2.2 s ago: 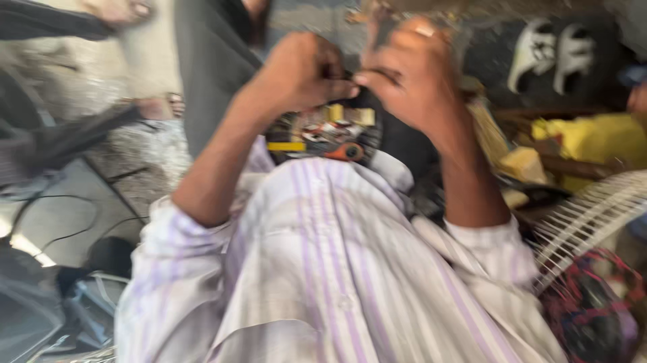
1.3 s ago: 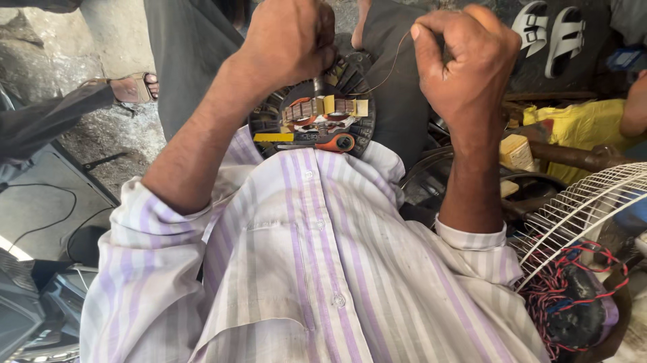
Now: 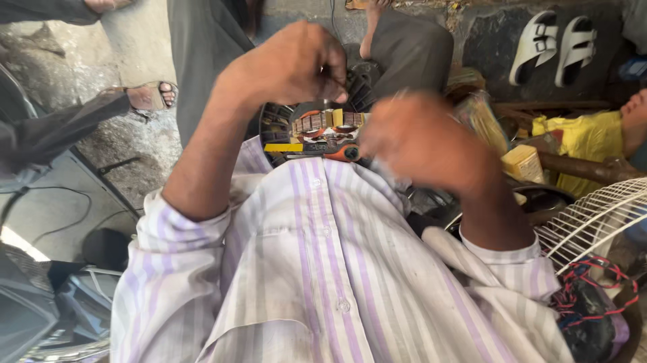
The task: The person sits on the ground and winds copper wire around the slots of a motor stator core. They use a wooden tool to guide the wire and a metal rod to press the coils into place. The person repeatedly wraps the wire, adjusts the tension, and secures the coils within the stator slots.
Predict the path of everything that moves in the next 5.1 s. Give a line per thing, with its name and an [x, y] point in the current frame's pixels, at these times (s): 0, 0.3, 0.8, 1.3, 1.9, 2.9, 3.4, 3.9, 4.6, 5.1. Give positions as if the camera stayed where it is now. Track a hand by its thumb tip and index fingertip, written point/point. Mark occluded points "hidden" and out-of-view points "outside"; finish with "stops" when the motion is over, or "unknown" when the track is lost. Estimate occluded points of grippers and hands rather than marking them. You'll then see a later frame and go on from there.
thin copper wire: [358, 126] [337, 122] [371, 119] [393, 50] [363, 52] [360, 47] [359, 45] [337, 76] [363, 77] [376, 58]
motor stator with metal shaft: [328, 124] [354, 121] [354, 121] [338, 122] [345, 117] stops
left hand: [359, 93]/[347, 77] [332, 160]/[330, 163] [363, 162]/[361, 145] [361, 92]/[345, 79] [327, 79]/[312, 77] [388, 106]/[385, 79] [362, 24]/[362, 29] [338, 35]/[323, 46] [348, 77]/[324, 78] [348, 76]/[334, 77]
right hand: [364, 144]/[365, 140] [341, 118]/[341, 107] [417, 120]/[405, 108] [409, 44]/[408, 42] [377, 26]/[387, 26] unknown

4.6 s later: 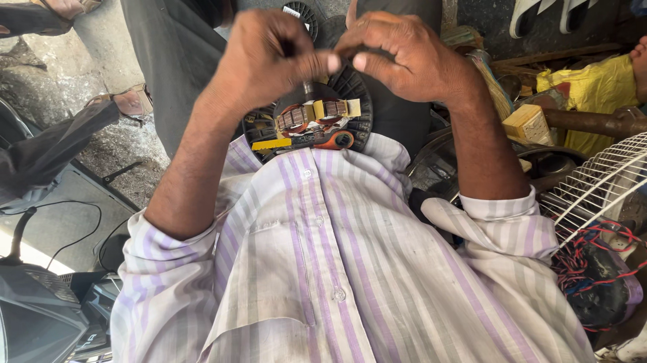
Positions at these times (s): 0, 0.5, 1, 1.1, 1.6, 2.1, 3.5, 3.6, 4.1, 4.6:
thin copper wire: [342, 61] [355, 38] [332, 151] [333, 149] [335, 127] [349, 44] [352, 104] [333, 140] [348, 70] [313, 57]
motor stator with metal shaft: [316, 115] [316, 115] [316, 115] [316, 115] [311, 123] [324, 110] [316, 112] [319, 115] [302, 126] [312, 117]
left hand: [325, 63]/[299, 65] [325, 61]/[310, 63] [326, 107]/[319, 101] [323, 155]/[321, 153] [327, 93]/[326, 80] [325, 84]/[312, 76] [346, 93]/[330, 76] [333, 88]/[324, 77] [332, 80]/[323, 72] [313, 102]/[295, 103]
right hand: [347, 63]/[336, 54] [370, 41]/[369, 40] [349, 190]/[352, 185] [348, 161]/[349, 154] [361, 156]/[355, 152] [351, 62]/[354, 57] [361, 110]/[367, 104] [353, 174]/[358, 167] [349, 71]/[352, 67] [324, 33]/[328, 28]

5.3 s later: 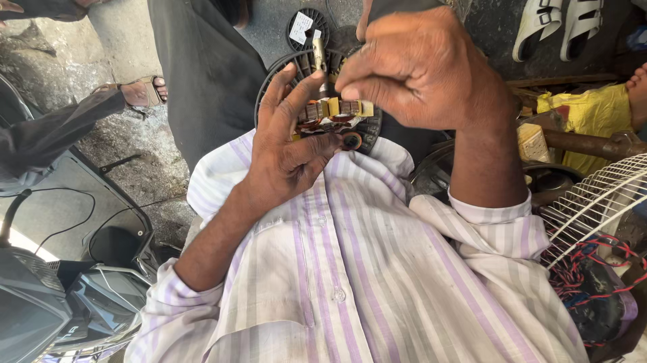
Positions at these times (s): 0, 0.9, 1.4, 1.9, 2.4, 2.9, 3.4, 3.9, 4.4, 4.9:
thin copper wire: [336, 93] [320, 78] [341, 137] [355, 115] [359, 49] [328, 78] [349, 141] [364, 118] [362, 52] [327, 94]
left hand: [340, 146]/[338, 136] [319, 128]/[307, 136] [330, 122]/[331, 116] [354, 91]/[342, 76] [338, 88]/[321, 81] [329, 132]/[322, 129] [330, 108]/[326, 105] [352, 81]/[352, 67] [343, 79]/[335, 76] [321, 149]/[310, 154]
right hand: [359, 98]/[365, 85] [329, 77]/[334, 68] [355, 160]/[351, 156] [370, 133]/[378, 127] [357, 52]/[361, 47] [336, 69]/[342, 59] [358, 161]/[360, 157] [374, 126]/[376, 126] [359, 59]/[370, 53] [341, 85]/[345, 76]

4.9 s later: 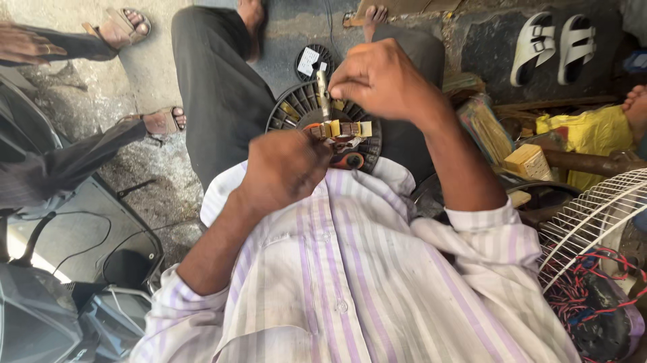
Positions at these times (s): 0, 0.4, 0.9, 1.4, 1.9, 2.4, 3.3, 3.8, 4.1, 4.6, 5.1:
thin copper wire: [331, 109] [347, 158] [371, 72] [386, 99] [417, 74] [358, 125] [349, 158] [374, 101] [332, 127] [344, 152] [338, 107]
motor stator with metal shaft: [334, 131] [333, 130] [326, 125] [337, 121] [337, 121] [333, 121] [341, 127] [330, 127] [346, 112] stops
left hand: [325, 160]/[314, 164] [349, 97]/[343, 88] [355, 94]/[339, 82] [305, 95]/[303, 99] [370, 73]/[360, 65] [336, 99]/[331, 86] [351, 96]/[347, 88] [367, 90]/[359, 76] [331, 155]/[329, 152] [346, 112]/[345, 101] [334, 151]/[331, 148]
right hand: [344, 101]/[347, 93] [364, 179]/[365, 175] [368, 74]/[373, 68] [395, 88]/[400, 82] [439, 68]/[441, 65] [364, 153]/[372, 148] [366, 177]/[370, 176] [376, 109]/[379, 106] [344, 129]/[357, 120] [363, 164]/[359, 163] [348, 108]/[351, 98]

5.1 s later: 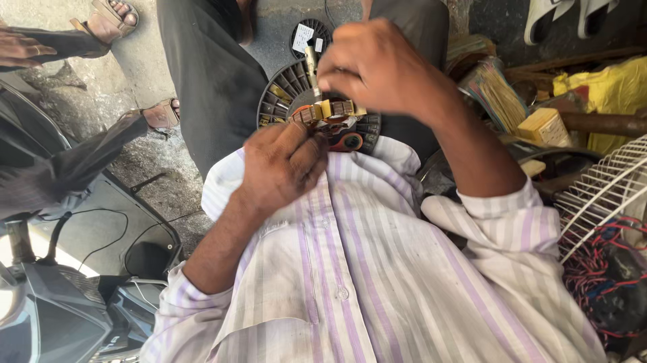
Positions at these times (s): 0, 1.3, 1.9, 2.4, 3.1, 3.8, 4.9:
thin copper wire: [319, 99] [347, 110] [309, 84] [340, 102] [340, 116] [342, 123] hidden
motor stator with metal shaft: [326, 112] [317, 125] [313, 128] [318, 115] [313, 118] [328, 102] [332, 92]
left hand: [321, 146]/[315, 144] [312, 76]/[300, 71] [327, 159]/[315, 148] [327, 79]/[321, 73] [330, 78]/[317, 67] [343, 85]/[337, 72] outside
right hand: [330, 98]/[332, 86] [365, 122]/[368, 115] [323, 71]/[324, 62] [371, 125]/[379, 119] [350, 116]/[368, 111] [352, 149]/[360, 141] [328, 41]/[323, 26]

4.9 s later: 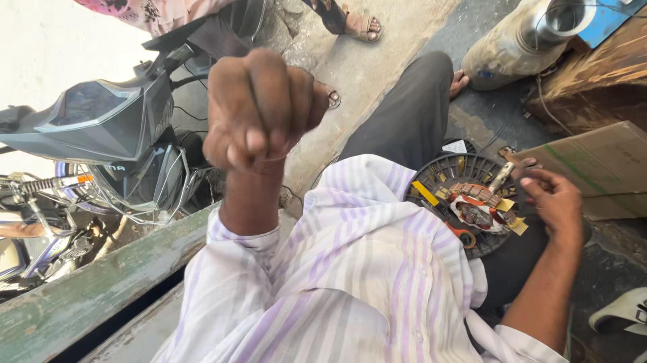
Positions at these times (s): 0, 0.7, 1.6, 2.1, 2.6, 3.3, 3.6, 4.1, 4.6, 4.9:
thin copper wire: hidden hidden hidden hidden hidden hidden hidden hidden [566, 178] [554, 200]
motor stator with metal shaft: [480, 207] [486, 215] [472, 209] [478, 211] [476, 212] [477, 210] [481, 210] [482, 209] [504, 216] [504, 216]
left hand: [288, 137]/[295, 130] [469, 174]/[450, 167] [461, 173]/[448, 164] [465, 174]/[453, 164] [465, 173]/[450, 166] [465, 171]/[448, 163] [467, 169]/[449, 162] [467, 165]/[452, 158] [530, 185]/[537, 180] [553, 213]/[576, 208]
right hand: [524, 182]/[530, 173] [514, 178]/[511, 175] [485, 163]/[485, 182] [490, 163]/[488, 181] [492, 163]/[490, 181] [497, 162]/[493, 179] [499, 160]/[497, 181] [500, 159]/[503, 181] [582, 186]/[580, 173] [556, 210]/[545, 203]

